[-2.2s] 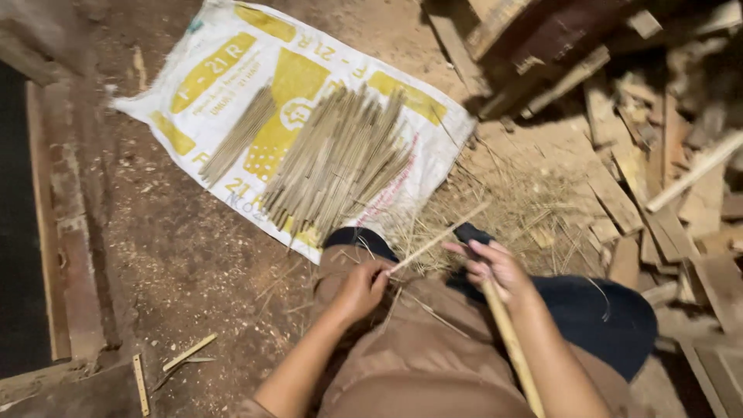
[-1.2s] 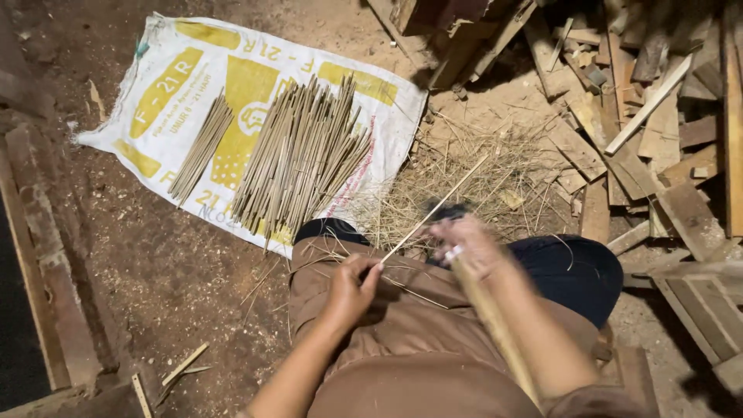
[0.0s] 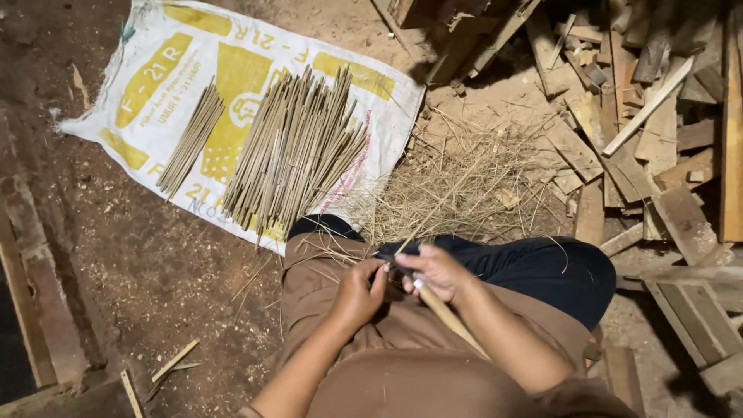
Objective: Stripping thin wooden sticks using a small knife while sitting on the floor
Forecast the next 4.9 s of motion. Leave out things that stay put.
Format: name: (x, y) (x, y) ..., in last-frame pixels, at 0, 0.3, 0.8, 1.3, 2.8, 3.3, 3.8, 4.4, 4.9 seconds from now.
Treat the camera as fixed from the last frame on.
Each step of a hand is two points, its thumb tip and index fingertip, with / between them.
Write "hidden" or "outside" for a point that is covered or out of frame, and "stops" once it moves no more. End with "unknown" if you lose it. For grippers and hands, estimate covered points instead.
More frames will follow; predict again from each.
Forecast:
long wooden-handled knife with black wrap: (439, 308) (544, 274) (533, 288) (519, 293) (483, 301) (477, 304) (482, 296) (488, 294) (506, 309)
thin wooden stick: (432, 212) (436, 228) (439, 235) (434, 236) (435, 230) (433, 230) (378, 267) (303, 245) (412, 239)
left hand: (387, 269)/(393, 269) (380, 281)/(388, 283) (381, 287)/(389, 291) (381, 285)/(386, 283) (379, 275)/(375, 275) (370, 276)/(370, 272) (379, 276)/(376, 274) (315, 250)/(321, 260) (325, 256)/(329, 242)
right hand: (396, 259)/(402, 258) (533, 162)/(529, 160) (502, 189)/(502, 184) (482, 194)/(484, 194) (442, 228)/(445, 224) (436, 235)/(437, 232) (445, 219)/(448, 216) (467, 228)/(452, 231) (475, 221)/(474, 221)

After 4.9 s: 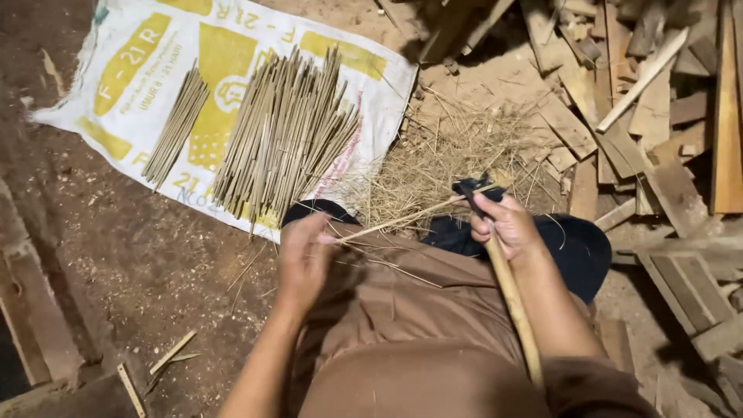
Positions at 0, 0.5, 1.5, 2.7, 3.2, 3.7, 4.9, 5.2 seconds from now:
long wooden-handled knife with black wrap: (507, 282) (507, 279) (479, 278) (494, 273) (511, 263) (510, 274) (458, 282) (451, 292)
thin wooden stick: (412, 216) (394, 239) (416, 215) (413, 221) (426, 208) (410, 221) (383, 254) (382, 262)
left hand: (325, 235)/(328, 222) (379, 261)/(378, 255) (376, 268)/(382, 261) (372, 272)/(375, 274) (372, 271)/(385, 262) (368, 272)/(384, 271) (389, 251)/(394, 253) (388, 256)/(393, 258)
right hand: (475, 196)/(474, 196) (466, 181)/(468, 178) (449, 197)/(446, 191) (444, 184)/(443, 179) (481, 156)/(465, 148) (469, 177)/(497, 168) (415, 225)/(413, 222) (411, 243)/(417, 243)

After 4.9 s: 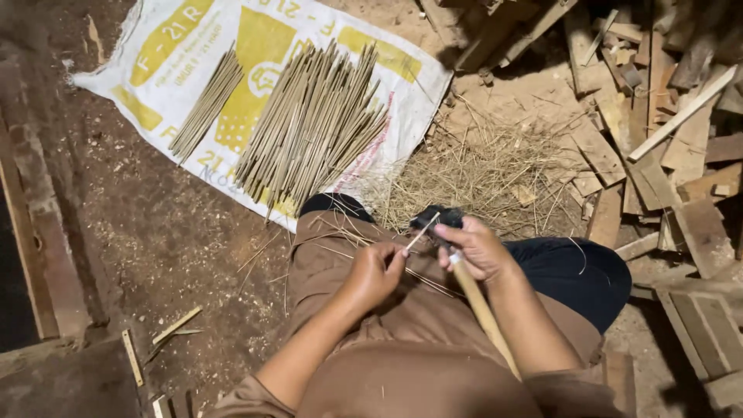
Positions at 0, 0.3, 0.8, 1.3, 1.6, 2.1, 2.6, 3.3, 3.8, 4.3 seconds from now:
long wooden-handled knife with black wrap: (474, 294) (464, 303) (475, 293) (439, 290) (449, 288) (473, 288) (511, 248) (355, 167) (316, 155) (345, 136)
thin wooden stick: (401, 255) (400, 263) (389, 259) (379, 248) (419, 206) (369, 254) (315, 234) (247, 159) (224, 131) hidden
left hand: (407, 253)/(411, 256) (407, 258)/(411, 261) (400, 256)/(397, 255) (384, 251)/(385, 250) (361, 266)/(362, 262) (307, 304)/(311, 306) (265, 281)/(270, 283) (207, 199)/(208, 198) (198, 171)/(201, 171) (221, 145)/(218, 147)
right hand: (436, 231)/(435, 228) (430, 249)/(435, 250) (437, 229)/(438, 227) (394, 238)/(401, 234) (407, 237)/(406, 232) (433, 219)/(433, 217) (495, 153)/(484, 149) (295, 116)/(299, 115) (263, 110)/(266, 112) (315, 103)/(315, 103)

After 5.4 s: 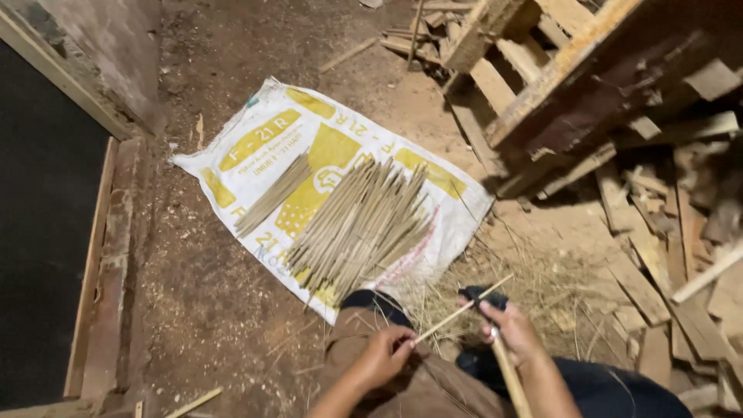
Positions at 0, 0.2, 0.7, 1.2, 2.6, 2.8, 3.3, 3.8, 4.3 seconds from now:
long wooden-handled knife with black wrap: (506, 366) (527, 397) outside outside outside outside outside outside outside
thin wooden stick: (461, 310) (484, 321) (518, 338) (513, 323) (513, 357) (507, 339) (512, 341) (504, 341) (506, 345)
left hand: (413, 342)/(418, 341) (430, 355)/(430, 354) (452, 373)/(458, 369) (461, 365)/(460, 364) (446, 393)/(453, 408) (452, 381)/(461, 388) (447, 382)/(456, 381) (442, 379)/(443, 376) (435, 376)/(439, 373)
right hand: (480, 305)/(475, 297) (502, 321)/(505, 315) (584, 315)/(577, 306) (471, 356)/(479, 357) (589, 316)/(584, 313) (520, 350)/(520, 344) (562, 333)/(580, 315) (565, 335)/(565, 328) (611, 325)/(604, 327)

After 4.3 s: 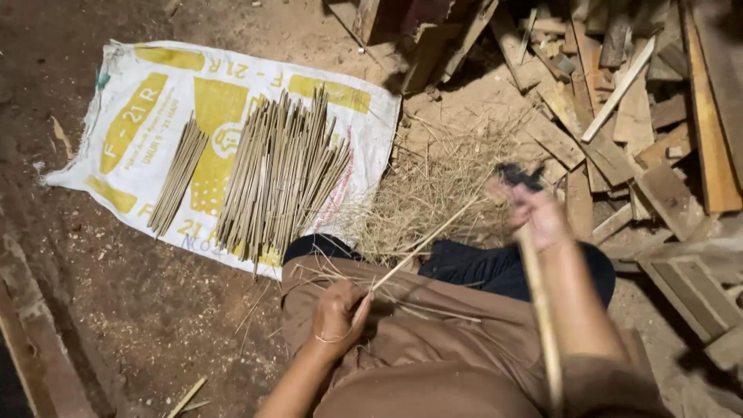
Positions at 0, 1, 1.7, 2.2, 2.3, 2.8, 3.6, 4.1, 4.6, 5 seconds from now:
long wooden-handled knife with black wrap: (537, 290) (451, 319) (513, 291) (500, 296) (516, 293) (507, 298) (474, 305) (479, 306) (496, 302) (437, 314)
thin wooden stick: (425, 243) (429, 231) (427, 245) (427, 241) (423, 250) (415, 253) (352, 305) (299, 236) (407, 240) (432, 230)
left hand: (369, 295)/(371, 290) (386, 287)/(391, 282) (376, 295)/(373, 305) (373, 287)/(373, 288) (374, 294)/(373, 297) (368, 296)/(365, 294) (385, 288)/(383, 284) (326, 271)/(333, 276) (287, 275)/(292, 252) (383, 282)/(380, 281)
right hand: (517, 186)/(513, 191) (405, 267)/(414, 260) (475, 207)/(473, 203) (456, 223)/(457, 222) (481, 209)/(478, 202) (469, 216)/(469, 216) (432, 237)/(435, 238) (444, 248)/(435, 248) (458, 223)/(455, 222) (395, 270)/(394, 268)

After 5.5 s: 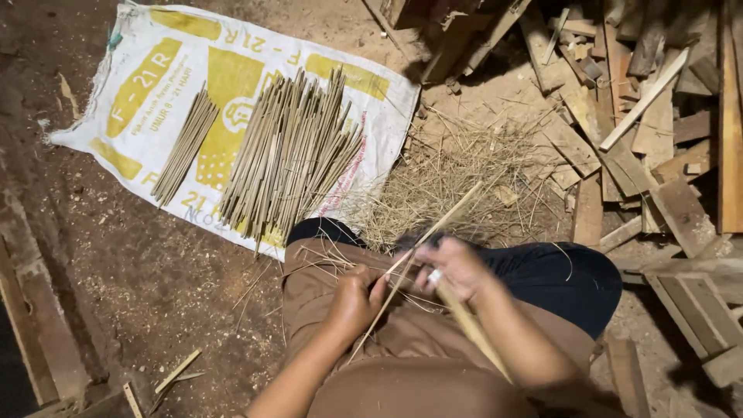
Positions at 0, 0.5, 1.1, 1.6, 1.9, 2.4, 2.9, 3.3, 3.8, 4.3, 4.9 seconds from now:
long wooden-handled knife with black wrap: (455, 308) (449, 314) (515, 289) (529, 291) (478, 313) (496, 304) (503, 303) (463, 320) (462, 308) (482, 296) (490, 292)
thin wooden stick: (432, 231) (431, 232) (422, 248) (424, 252) (419, 247) (421, 249) (421, 249) (415, 245) (381, 276) (358, 300) hidden
left hand: (385, 282)/(384, 284) (381, 290)/(385, 293) (374, 299)/(381, 289) (374, 301)/(375, 314) (371, 302)/(388, 287) (371, 305)/(386, 292) (372, 303)/(394, 295) (370, 301)/(389, 298) (390, 278)/(393, 275) (386, 286)/(385, 285) (365, 242)/(365, 233)
right hand: (414, 252)/(415, 250) (406, 264)/(415, 260) (474, 196)/(475, 196) (492, 192)/(502, 200) (430, 242)/(433, 239) (447, 223)/(442, 223) (453, 211)/(441, 206) (414, 257)/(425, 244) (414, 244)/(414, 243) (446, 218)/(443, 217) (502, 193)/(446, 200)

